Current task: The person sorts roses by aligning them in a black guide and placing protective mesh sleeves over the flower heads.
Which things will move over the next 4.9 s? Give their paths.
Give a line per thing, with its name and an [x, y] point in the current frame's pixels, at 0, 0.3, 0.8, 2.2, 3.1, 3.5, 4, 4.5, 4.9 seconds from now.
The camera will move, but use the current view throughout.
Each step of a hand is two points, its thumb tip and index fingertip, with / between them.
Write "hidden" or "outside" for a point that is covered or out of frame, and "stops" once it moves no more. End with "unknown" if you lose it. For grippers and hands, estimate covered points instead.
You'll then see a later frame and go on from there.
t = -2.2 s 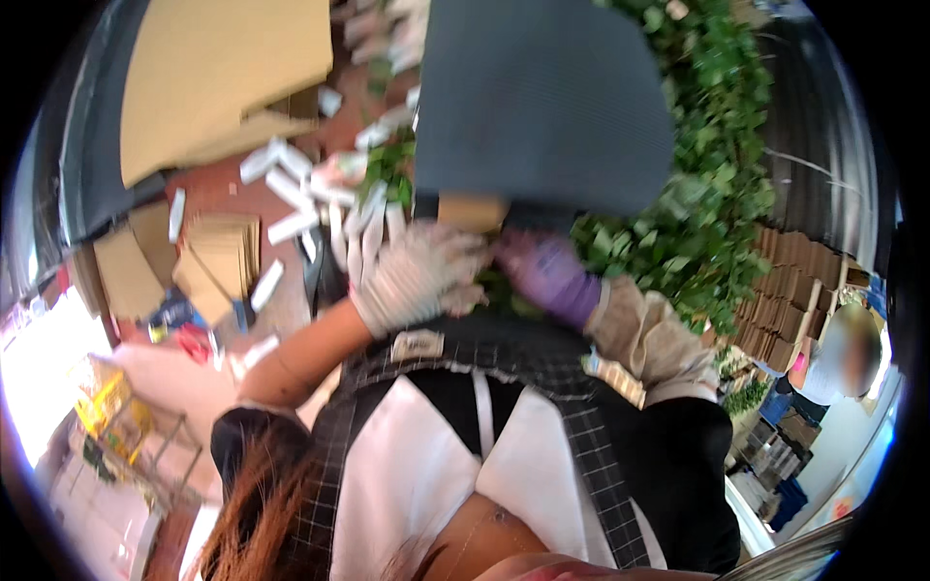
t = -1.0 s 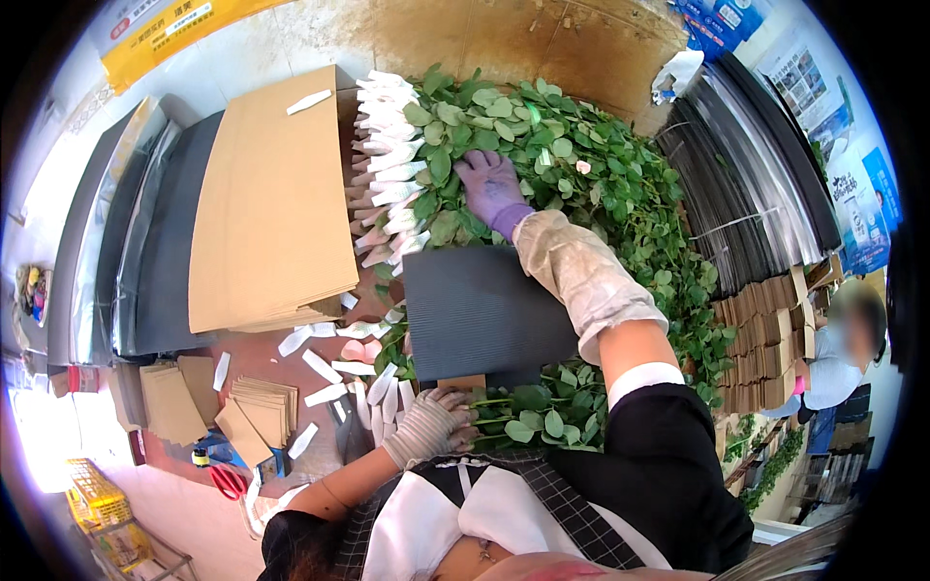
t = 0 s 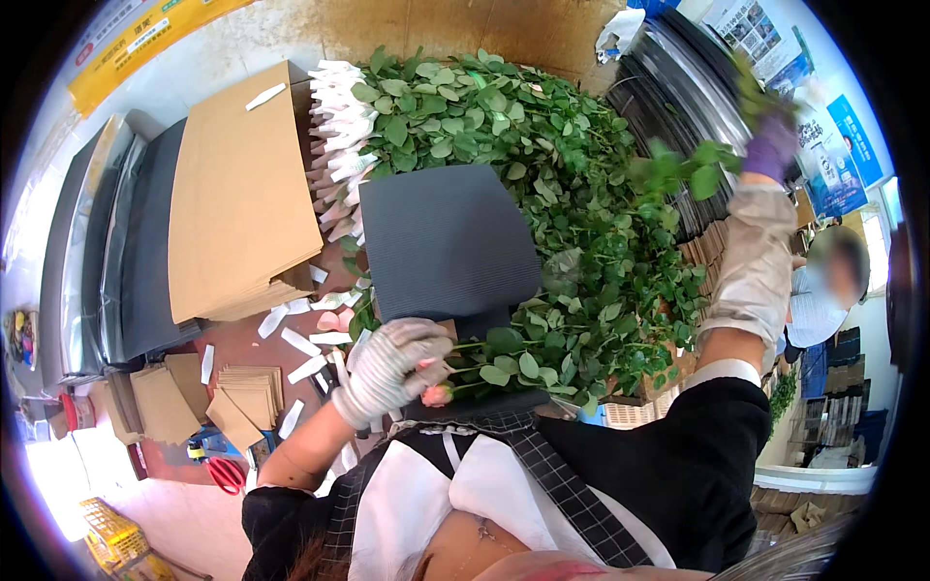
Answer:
black corrugated wrapping sheet: [448, 254] [448, 254] [448, 254] [456, 309] [446, 258] stops
peach rose stem: [756, 116] [605, 226] [528, 309] hidden hidden hidden hidden hidden hidden
peach rose with open bloom: hidden hidden hidden hidden [461, 143] [536, 68] [497, 217] [509, 261] [531, 294]
white mesh sleeve: [523, 106] [493, 234] [322, 338] hidden hidden hidden hidden hidden hidden
white mesh sleeve: hidden hidden hidden hidden hidden [421, 64] [410, 227] [314, 252] [307, 316]
left hand: [440, 370]/[442, 347] [458, 343]/[440, 247] [312, 341]/[343, 326] [446, 391]/[444, 356] [442, 380]/[444, 354] [451, 307]/[444, 256] [452, 226]/[454, 203] [222, 294]/[296, 226] [416, 374]/[411, 353]
right hand: [785, 101]/[784, 96] [597, 240]/[582, 210] [550, 308]/[523, 283] [445, 274]/[438, 267] [476, 155]/[472, 148] [599, 95]/[580, 72] [547, 228]/[529, 182] [530, 265]/[517, 242] [552, 299]/[541, 275]

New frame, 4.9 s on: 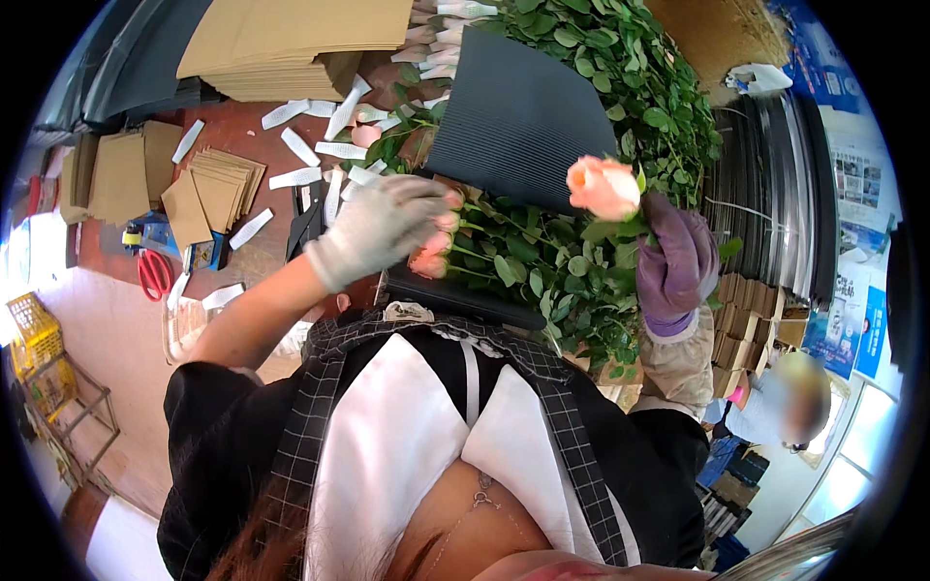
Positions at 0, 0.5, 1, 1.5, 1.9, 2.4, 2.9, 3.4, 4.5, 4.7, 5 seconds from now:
peach rose with open bloom: [628, 211] [701, 264] [581, 410] hidden hidden hidden hidden hidden hidden hidden hidden
peach rosebud stem: hidden hidden hidden hidden [582, 49] [595, 189] [788, 307] [594, 250] [695, 263] [505, 205] [479, 194]
white mesh sleeve: hidden hidden hidden hidden [523, 4] [537, 176] [549, 194] [566, 221] hidden hidden hidden
left hand: [430, 229]/[438, 204] [453, 239]/[462, 204] [447, 257]/[460, 216] [448, 257]/[458, 220] [483, 213]/[510, 182] [549, 213]/[584, 132] [525, 212]/[543, 122] [559, 149]/[588, 206] [452, 237]/[462, 213] [452, 249]/[463, 219] [447, 257]/[461, 223]
right hand: [641, 230]/[653, 198] [686, 274]/[714, 248] [584, 412]/[590, 395] [596, 65]/[593, 54] [606, 72]/[602, 58] [606, 183]/[590, 160] [783, 293]/[805, 273] [597, 241]/[612, 187] [689, 291]/[688, 240] [515, 211]/[501, 185] [489, 213]/[472, 187]

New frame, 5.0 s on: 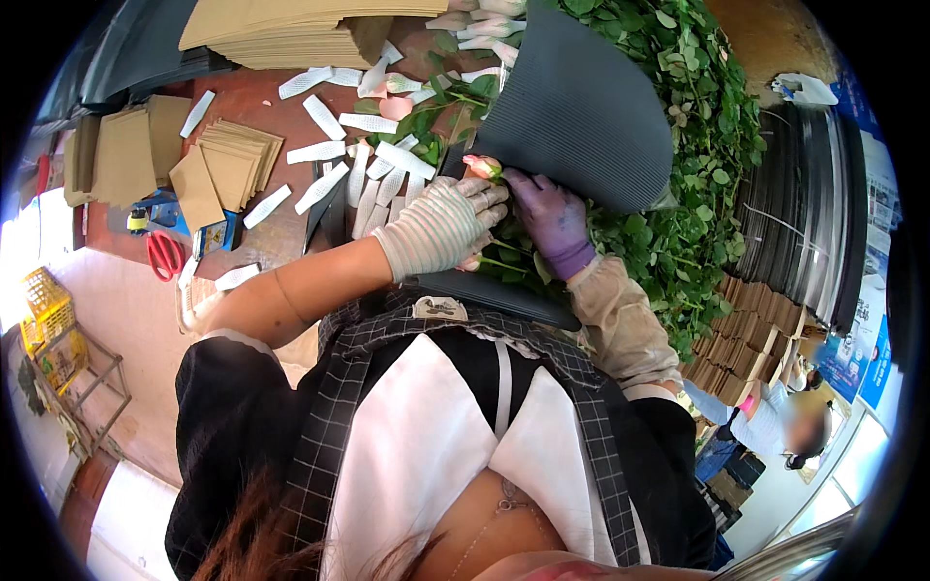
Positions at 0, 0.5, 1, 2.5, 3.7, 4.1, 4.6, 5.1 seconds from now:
black corrugated wrapping sheet: [578, 123] [578, 123] [578, 123] [578, 123] [552, 278] [509, 220] [506, 211] [510, 227]
peach rosebud stem: [516, 179] [846, 366] [518, 180] [512, 176] hidden hidden hidden hidden
small brown cardboard piece: [196, 187] [196, 187] [196, 187] [196, 187] [196, 187] [196, 187] [208, 181] [229, 128]
left hand: [479, 245]/[495, 208] [476, 245]/[496, 207] [482, 239]/[496, 206] [486, 230]/[490, 203] [470, 252]/[524, 214] [375, 217]/[389, 189] [234, 155]/[200, 149] [223, 132]/[227, 124]
right hand: [525, 199]/[509, 171] [816, 322]/[827, 283] [525, 191]/[514, 169] [514, 183]/[524, 180] [776, 292]/[757, 252] [473, 262]/[469, 211] [500, 245]/[488, 201] [506, 264]/[499, 225]

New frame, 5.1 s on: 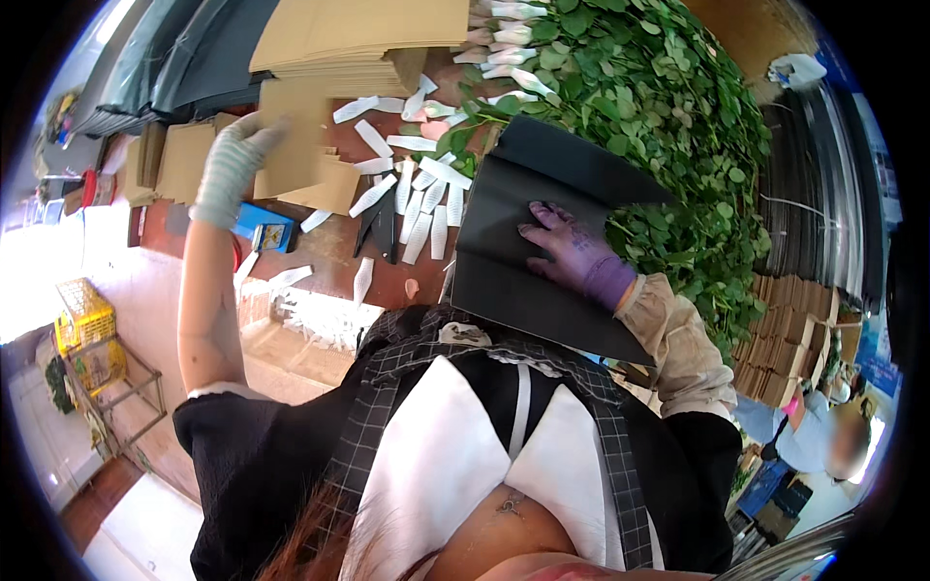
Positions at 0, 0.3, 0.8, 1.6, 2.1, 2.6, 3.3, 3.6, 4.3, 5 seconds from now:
black corrugated wrapping sheet: [538, 232] [548, 265] [545, 271] [545, 235] [561, 216] [573, 217] stops
small brown cardboard piece: [291, 138] [509, 210] [519, 218] [518, 202] [521, 206] stops
left hand: [285, 141]/[288, 137] [521, 196]/[507, 202] [487, 211]/[470, 210] [493, 245]/[527, 196] [502, 229]/[525, 207] [500, 252]/[524, 226] [508, 243]/[524, 225] [515, 238]/[527, 222] outside outside
right hand: [536, 263]/[527, 228] [536, 232]/[539, 199] [521, 257]/[521, 210] [531, 272]/[519, 228] [518, 293]/[521, 273] [585, 101]/[586, 94] [573, 117]/[572, 116] outside [596, 106]/[581, 84] [688, 134]/[697, 105]

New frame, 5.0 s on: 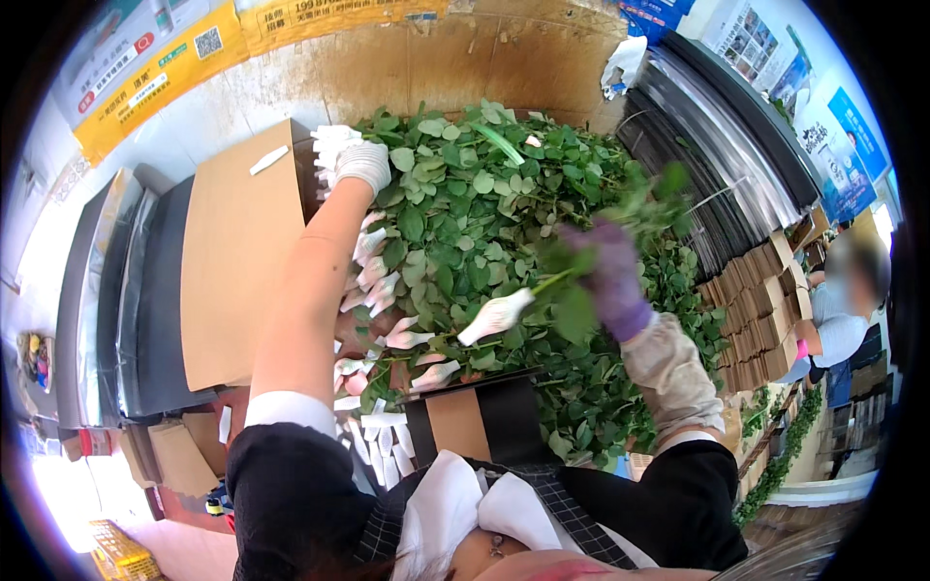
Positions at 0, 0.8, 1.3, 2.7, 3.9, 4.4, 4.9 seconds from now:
bunch of peach roses: [574, 269] [499, 299] [562, 238] [531, 259] [639, 283] [711, 252] hidden
left hand: [376, 164]/[374, 154] [413, 265]/[416, 273] [480, 263]/[469, 275] [474, 240]/[455, 252] [412, 288]/[439, 293] [424, 264]/[415, 221] [429, 317]/[416, 297]
right hand: [568, 269]/[561, 237] [537, 322]/[507, 292] [553, 209]/[546, 191] [535, 266]/[516, 231] [575, 282]/[579, 226] [640, 262]/[618, 220] [775, 517]/[793, 478]

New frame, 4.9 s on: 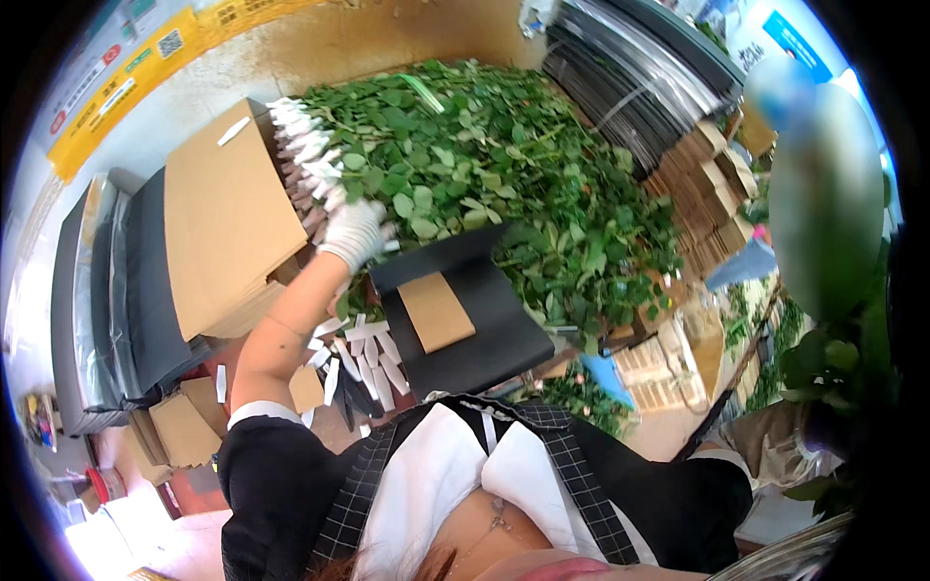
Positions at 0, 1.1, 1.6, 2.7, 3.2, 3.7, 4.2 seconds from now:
bunch of peach roses: [836, 290] [672, 484] [671, 471] [630, 422] [594, 430] [628, 415] [613, 411]
handful of white mesh sleeves: hidden [654, 487] [676, 485] [616, 483] [593, 483] [400, 517] hidden
left hand: [393, 226]/[379, 214] [691, 480]/[701, 473] [685, 497]/[685, 469] [634, 488]/[639, 467] [609, 479]/[600, 466] [403, 515]/[375, 508] [462, 319]/[455, 301]
right hand: [762, 316]/[763, 277] [655, 490]/[627, 476] [663, 488]/[632, 476] [627, 430]/[610, 421] [597, 432]/[592, 422] [613, 422]/[607, 411] [628, 383]/[623, 365]

